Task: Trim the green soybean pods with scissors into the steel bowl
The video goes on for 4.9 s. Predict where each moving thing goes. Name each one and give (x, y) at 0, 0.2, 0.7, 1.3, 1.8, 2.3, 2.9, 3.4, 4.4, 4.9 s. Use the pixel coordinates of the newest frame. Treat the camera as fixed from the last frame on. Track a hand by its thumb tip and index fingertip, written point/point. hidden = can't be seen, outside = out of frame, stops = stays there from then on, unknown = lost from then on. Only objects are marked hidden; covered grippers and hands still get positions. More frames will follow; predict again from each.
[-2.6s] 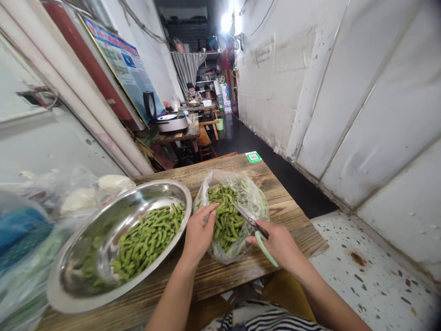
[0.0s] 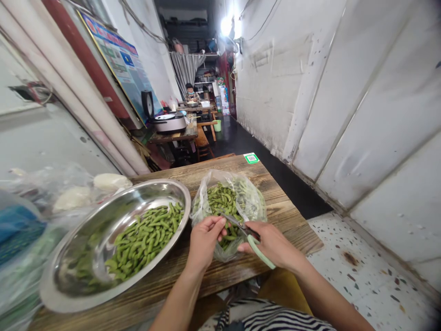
scissors with pale green handle: (247, 232) (246, 233) (251, 226) (254, 225) (252, 228) (252, 229) (251, 231) (255, 226) (246, 234) (250, 227)
green soybean pod: hidden hidden hidden (222, 209) (221, 211) (224, 212) (227, 218) (223, 215) (228, 220) hidden
left hand: (228, 219)/(227, 224) (230, 221)/(229, 227) (192, 208)/(188, 201) (224, 208)/(226, 208) (223, 209)/(224, 206) (227, 210)/(226, 210) (230, 220)/(232, 225) (224, 213)/(220, 216) (231, 219)/(228, 220) (181, 212)/(176, 205)
right hand: (238, 248)/(245, 239) (238, 250)/(247, 242) (245, 235)/(251, 232) (246, 238)/(252, 233) (244, 241)/(250, 234) (244, 241)/(250, 235) (244, 245)/(251, 238) (245, 238)/(249, 229) (238, 250)/(246, 242) (243, 238)/(249, 236)

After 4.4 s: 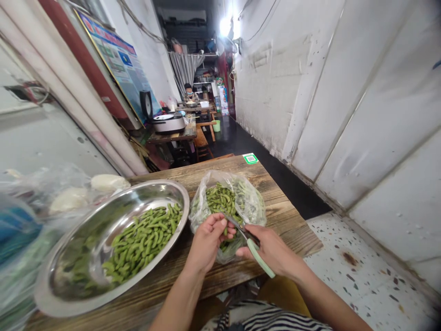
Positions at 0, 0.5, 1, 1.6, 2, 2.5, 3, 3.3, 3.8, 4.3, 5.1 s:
scissors with pale green handle: (245, 235) (249, 228) (251, 229) (248, 229) (248, 233) (246, 232) (246, 234) (245, 234) (251, 225) (250, 228) (248, 235)
green soybean pod: hidden hidden hidden (225, 221) (224, 220) (217, 217) (218, 219) (219, 221) hidden hidden hidden
left hand: (230, 220)/(227, 221) (179, 213)/(175, 207) (222, 221)/(223, 219) (227, 220)/(229, 224) (226, 219)/(226, 219) (218, 216)/(216, 214) (222, 219)/(219, 219) (223, 222)/(219, 222) (187, 216)/(183, 209) (222, 219)/(221, 216) (228, 226)/(227, 227)
right hand: (237, 251)/(245, 243) (242, 239)/(248, 237) (246, 240)/(250, 235) (241, 246)/(246, 237) (242, 244)/(246, 240) (237, 252)/(242, 232) (236, 254)/(243, 237) (236, 252)/(247, 246) (244, 237)/(250, 231) (243, 243)/(248, 232) (238, 250)/(245, 239)

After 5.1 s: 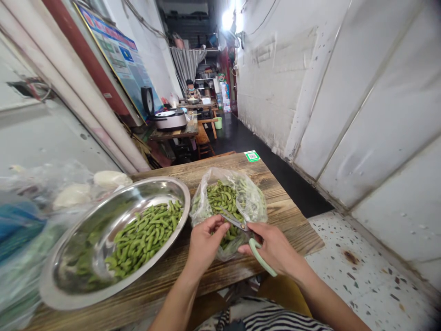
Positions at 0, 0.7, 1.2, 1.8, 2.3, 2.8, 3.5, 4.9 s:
scissors with pale green handle: (249, 233) (247, 230) (251, 224) (254, 226) (253, 224) (253, 215) (246, 220) (248, 224)
green soybean pod: (225, 223) (220, 216) (197, 214) hidden hidden hidden hidden hidden
left hand: (229, 224)/(228, 225) (220, 215)/(215, 218) (199, 212)/(194, 211) (232, 220)/(234, 213) (235, 217)/(238, 217) (223, 202)/(222, 201) (224, 210)/(223, 207) (224, 208)/(221, 209)
right hand: (239, 248)/(246, 237) (237, 249)/(243, 230) (243, 236)/(250, 233) (247, 237)/(250, 228) (248, 235)/(252, 229) (244, 225)/(248, 215) (237, 234)/(242, 221) (238, 243)/(243, 220)

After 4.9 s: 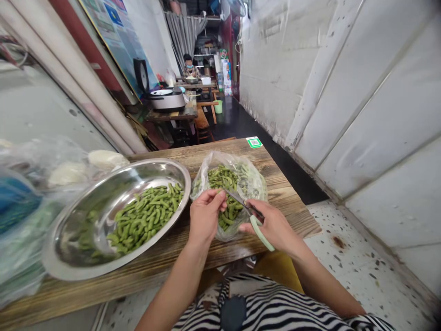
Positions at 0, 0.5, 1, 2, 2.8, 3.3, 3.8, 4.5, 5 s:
scissors with pale green handle: (249, 209) (250, 215) (256, 209) (250, 214) (249, 220) (256, 209) (255, 210) (248, 214) (250, 208)
green soybean pod: hidden hidden hidden (233, 207) (221, 203) hidden hidden hidden hidden
left hand: (227, 192)/(223, 193) (221, 199)/(219, 199) (232, 210)/(228, 210) (230, 204)/(225, 204) (224, 200)/(217, 205) (180, 194)/(176, 186) (236, 208)/(240, 204) (225, 202)/(230, 201) (221, 197)/(221, 197)
right hand: (239, 226)/(244, 205) (242, 225)/(249, 225) (248, 219)/(252, 212) (243, 224)/(250, 222) (239, 232)/(243, 228) (246, 218)/(252, 214) (248, 219)/(252, 213) (238, 226)/(243, 219) (240, 221)/(248, 215)

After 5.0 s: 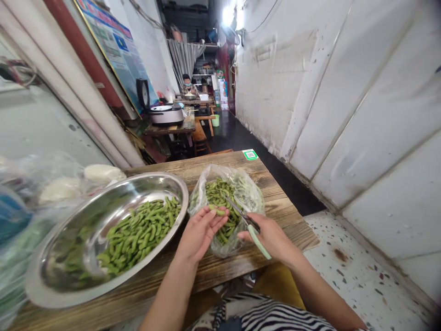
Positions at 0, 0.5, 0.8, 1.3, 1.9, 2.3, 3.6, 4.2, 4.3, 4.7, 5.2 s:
green soybean pod: hidden hidden hidden hidden hidden hidden (212, 209) (217, 214) (218, 215) (218, 215) hidden
left hand: (219, 210)/(219, 209) (221, 212)/(218, 209) (222, 213)/(218, 211) (222, 215)/(219, 212) (169, 211)/(159, 200) (226, 227)/(230, 224) (216, 208)/(212, 207) (216, 219)/(215, 213) (217, 220)/(216, 215) (219, 222)/(216, 219) (159, 207)/(152, 201)
right hand: (238, 234)/(245, 228) (235, 240)/(242, 229) (235, 244)/(240, 224) (236, 245)/(242, 225) (241, 229)/(250, 228) (243, 231)/(249, 225) (238, 236)/(246, 228) (233, 238)/(239, 220) (233, 237)/(239, 217) (232, 239)/(238, 219) (240, 223)/(248, 220)

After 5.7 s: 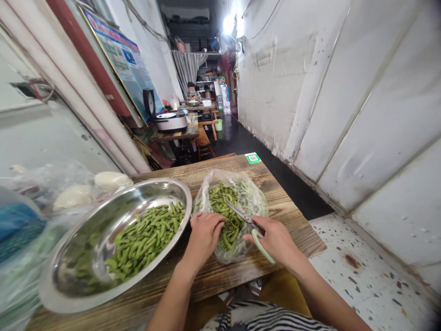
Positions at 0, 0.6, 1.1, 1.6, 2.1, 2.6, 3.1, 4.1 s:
scissors with pale green handle: (252, 223) (248, 228) (252, 225) (247, 229) (249, 235) (252, 227) stops
left hand: (223, 224)/(229, 222) (224, 222)/(224, 227) (219, 213)/(221, 213) (225, 221)/(227, 224) (233, 224)/(231, 238) (197, 216)/(199, 210) (215, 222)/(219, 220) (229, 220)/(231, 218)
right hand: (245, 234)/(250, 227) (242, 246)/(247, 231) (244, 235)/(249, 229) (240, 245)/(244, 228) (243, 248)/(249, 246) (248, 237)/(252, 235) (248, 239)/(251, 236) (242, 246)/(246, 227)

